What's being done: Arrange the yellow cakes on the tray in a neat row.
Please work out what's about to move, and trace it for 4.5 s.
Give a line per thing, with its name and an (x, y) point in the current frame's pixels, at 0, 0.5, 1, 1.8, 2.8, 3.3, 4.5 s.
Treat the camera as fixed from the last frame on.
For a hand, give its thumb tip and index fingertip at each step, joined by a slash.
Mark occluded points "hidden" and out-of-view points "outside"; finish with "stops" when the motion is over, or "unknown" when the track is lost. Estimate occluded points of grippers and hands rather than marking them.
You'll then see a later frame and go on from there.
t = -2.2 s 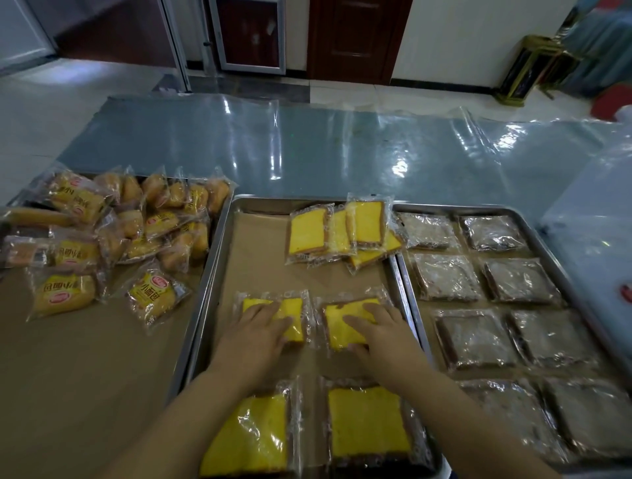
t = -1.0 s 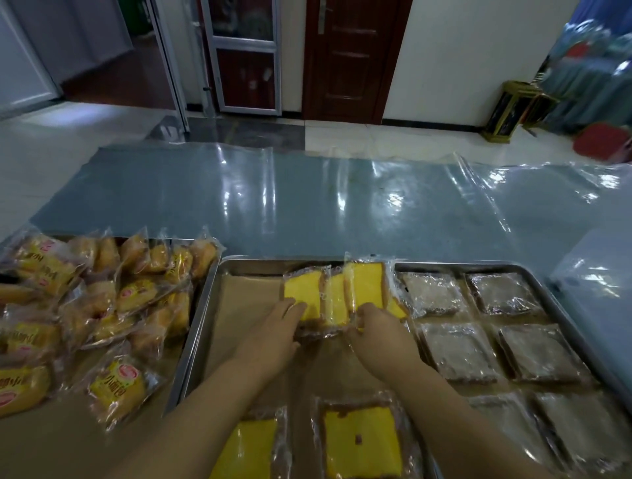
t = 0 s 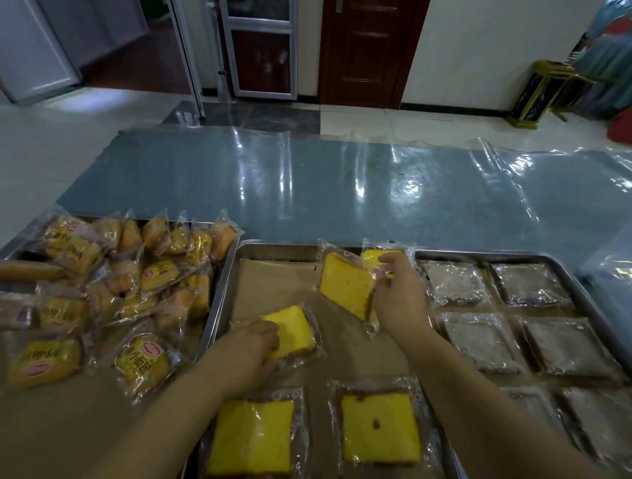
wrapped yellow square cake: (284, 333) (279, 344) (281, 345) (276, 342) (277, 343) (277, 343) (275, 335)
wrapped yellow square cake: (347, 284) (296, 280) (282, 278) (271, 278) stops
wrapped yellow square cake: (383, 269) (383, 269) (383, 269) (368, 350) (368, 350) (368, 350) (367, 339)
wrapped yellow square cake: (408, 299) (408, 299) (408, 299) (385, 295) (350, 291) (361, 279) (361, 275)
left hand: (284, 354)/(286, 337) (276, 340)/(284, 330) (296, 313)/(292, 287) (318, 317)/(318, 293) (272, 304)/(280, 293) (289, 303)/(291, 287) (289, 353)/(282, 327)
right hand: (383, 270)/(378, 256) (329, 277)/(315, 260) (350, 282)/(346, 267) (410, 316)/(393, 289) (334, 321)/(331, 292) (336, 300)/(348, 271) (353, 355)/(357, 327)

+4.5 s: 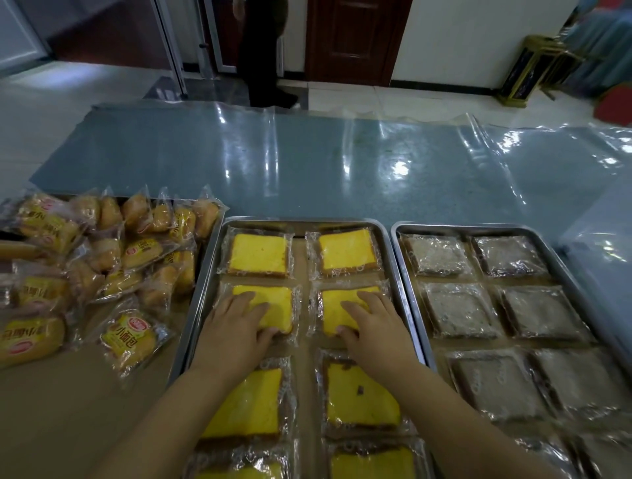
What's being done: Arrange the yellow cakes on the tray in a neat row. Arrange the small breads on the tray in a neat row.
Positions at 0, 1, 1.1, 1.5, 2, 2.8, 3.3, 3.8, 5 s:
wrapped yellow square cake: (240, 470) (240, 470) (240, 470) (240, 463) outside outside stops
wrapped yellow square cake: (373, 466) (373, 466) (373, 466) (364, 459) outside outside stops
wrapped yellow square cake: (243, 402) (245, 388) stops
small bread in printed wrapper: (28, 339) (28, 339) (28, 339) (28, 339) (28, 339) (28, 339) (31, 356) outside outside
small bread in printed wrapper: (129, 338) (129, 338) (129, 338) (129, 338) (129, 338) (129, 338) (121, 348) outside outside
left hand: (276, 325)/(269, 301) (270, 416)/(265, 371) (267, 441)/(264, 399) outside outside outside outside outside outside
right hand: (338, 325)/(342, 298) (347, 415)/(349, 368) (354, 439)/(353, 393) outside/(356, 458) outside/(336, 442) (63, 402)/(93, 369) (89, 371)/(116, 333) outside/(52, 448) outside

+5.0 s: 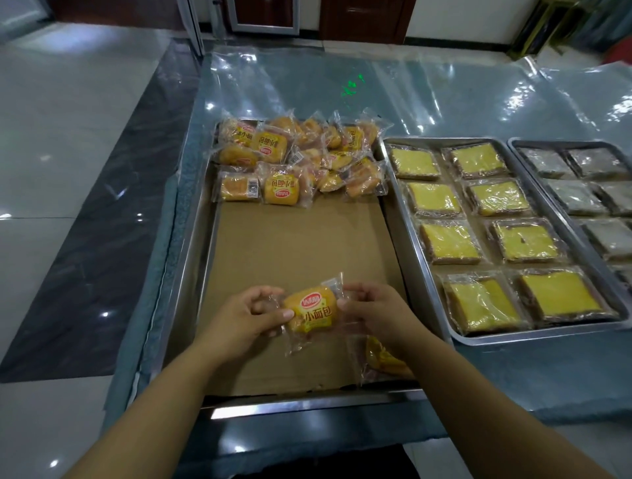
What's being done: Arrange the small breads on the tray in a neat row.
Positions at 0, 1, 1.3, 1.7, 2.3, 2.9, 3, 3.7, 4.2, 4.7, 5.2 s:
small bread in printed wrapper: (312, 309) (306, 352) stops
small bread in printed wrapper: (238, 187) (238, 187) (236, 184) (241, 201) (246, 251) (244, 269) (244, 271) (233, 333) (228, 348) (229, 365) (229, 365)
small bread in printed wrapper: (281, 187) (281, 187) (281, 187) (284, 194) (312, 255) (310, 264) (319, 265) (375, 283) (373, 291) (383, 304) (383, 304)
left hand: (287, 316)/(289, 298) (273, 268)/(267, 262) (254, 194)/(255, 178) (251, 204)/(235, 161) (250, 265)/(244, 247) (257, 270)/(249, 254) (261, 276)/(249, 255) (261, 351)/(247, 315) (255, 348)/(237, 313) (240, 219)/(234, 204) (228, 175)/(236, 159)
right hand: (337, 303)/(334, 291) (334, 271)/(343, 264) (309, 191)/(311, 174) (294, 182)/(299, 167) (311, 263)/(341, 272) (310, 267)/(309, 241) (314, 269)/(319, 244) (361, 285)/(392, 270) (358, 283)/(387, 263) (306, 228)/(311, 222) (308, 168)/(314, 153)

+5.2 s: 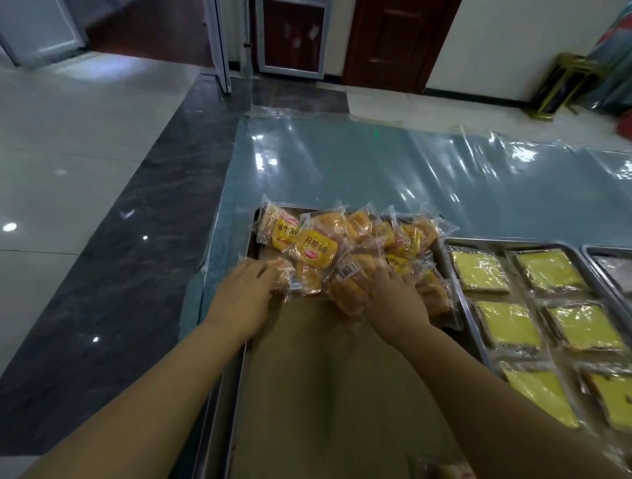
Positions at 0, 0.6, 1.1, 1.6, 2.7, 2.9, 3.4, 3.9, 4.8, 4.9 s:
small bread in printed wrapper: (278, 276) (306, 379) (307, 406) (286, 409) outside outside outside stops
small bread in printed wrapper: (351, 291) (376, 328) (382, 376) (371, 382) outside outside outside stops
small bread in printed wrapper: (309, 279) (309, 279) (309, 279) (309, 279) (309, 279) (309, 279) (309, 279) (309, 285) (317, 369) (317, 370)
small bread in printed wrapper: (315, 249) (315, 249) (315, 249) (315, 249) (315, 249) (315, 249) (315, 249) (311, 255) (396, 369) (394, 387)
left hand: (268, 290)/(279, 268) (301, 350)/(307, 346) (322, 408)/(314, 378) (299, 417)/(293, 377) outside/(315, 453) outside/(317, 444) (307, 307)/(295, 294) (314, 290)/(298, 287) (315, 414)/(321, 393) (314, 399)/(318, 375)
right hand: (366, 288)/(372, 265) (401, 337)/(388, 323) (398, 394)/(397, 362) (385, 398)/(361, 399) outside/(340, 470) outside/(334, 452) (354, 313)/(354, 305) (339, 248)/(346, 237) (401, 379)/(424, 393) (405, 386)/(434, 407)

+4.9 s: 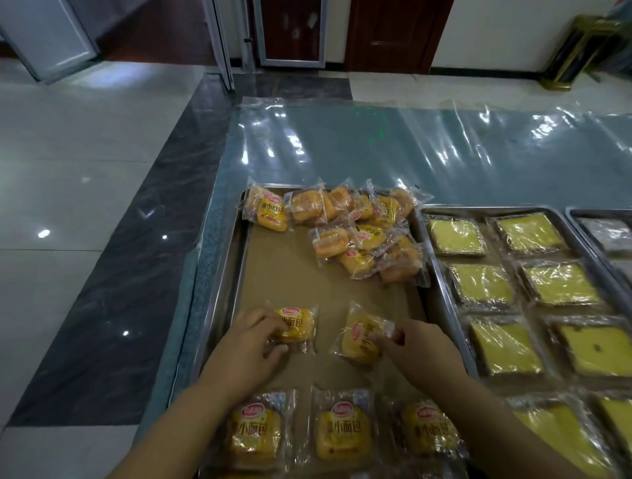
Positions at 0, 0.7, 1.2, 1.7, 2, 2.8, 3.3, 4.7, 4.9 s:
small bread in printed wrapper: (292, 324) (303, 329) (342, 350) stops
small bread in printed wrapper: (362, 338) (387, 335) (401, 347) (407, 349) stops
small bread in printed wrapper: (331, 241) (331, 241) (331, 241) (331, 241) (334, 242) (281, 308) (273, 324) (272, 350) (269, 353)
small bread in printed wrapper: (357, 262) (357, 262) (357, 262) (357, 262) (354, 260) (359, 261) (352, 274) (302, 279) (300, 276)
left hand: (288, 347)/(291, 327) (325, 344)/(310, 312) (370, 367)/(354, 328) (332, 263)/(330, 241) (336, 258)/(334, 230) (274, 281)/(278, 272) (282, 324)/(291, 298) (273, 315)/(271, 302) (279, 296)/(291, 276)
right hand: (371, 335)/(395, 352) (370, 346)/(386, 320) (389, 339)/(409, 325) (373, 278)/(367, 257) (367, 284)/(365, 264) (377, 261)/(372, 258) (370, 276)/(367, 270) (314, 304)/(305, 301) (327, 291)/(322, 284)

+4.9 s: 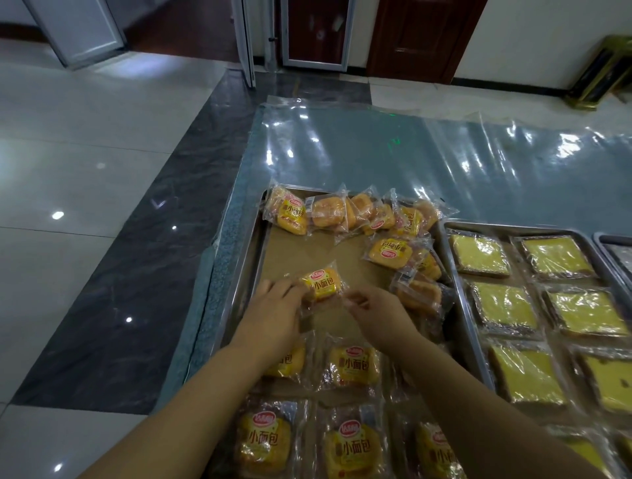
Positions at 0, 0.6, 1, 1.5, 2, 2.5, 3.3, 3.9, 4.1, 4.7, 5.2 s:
small bread in printed wrapper: (320, 283) (304, 287) (285, 291) (286, 292) (285, 294) (285, 306) stops
small bread in printed wrapper: (419, 294) (407, 300) (357, 296) (350, 299) (351, 291) (349, 306) stops
small bread in printed wrapper: (390, 253) (390, 253) (390, 253) (390, 253) (390, 253) (390, 253) (392, 234) (394, 295) (392, 300) (412, 304) (419, 307)
small bread in printed wrapper: (328, 211) (328, 211) (328, 211) (328, 211) (328, 211) (328, 211) (328, 211) (336, 207) (333, 206) (306, 260) (301, 251)
left hand: (298, 302)/(310, 283) (313, 299)/(312, 286) (291, 306)/(294, 292) (298, 307)/(294, 292) (300, 307)/(298, 289) (304, 326)/(300, 296) (347, 251)/(351, 236) (340, 209)/(342, 190) (333, 202)/(333, 184) (302, 237)/(308, 228) (288, 245)/(293, 229)
right hand: (346, 300)/(341, 292) (414, 308)/(416, 285) (388, 278)/(374, 301) (371, 295)/(384, 291) (357, 300)/(349, 283) (328, 316)/(342, 288) (406, 249)/(405, 241) (380, 274)/(384, 278) (381, 303)/(380, 285) (391, 299)/(402, 283) (334, 274)/(343, 256)

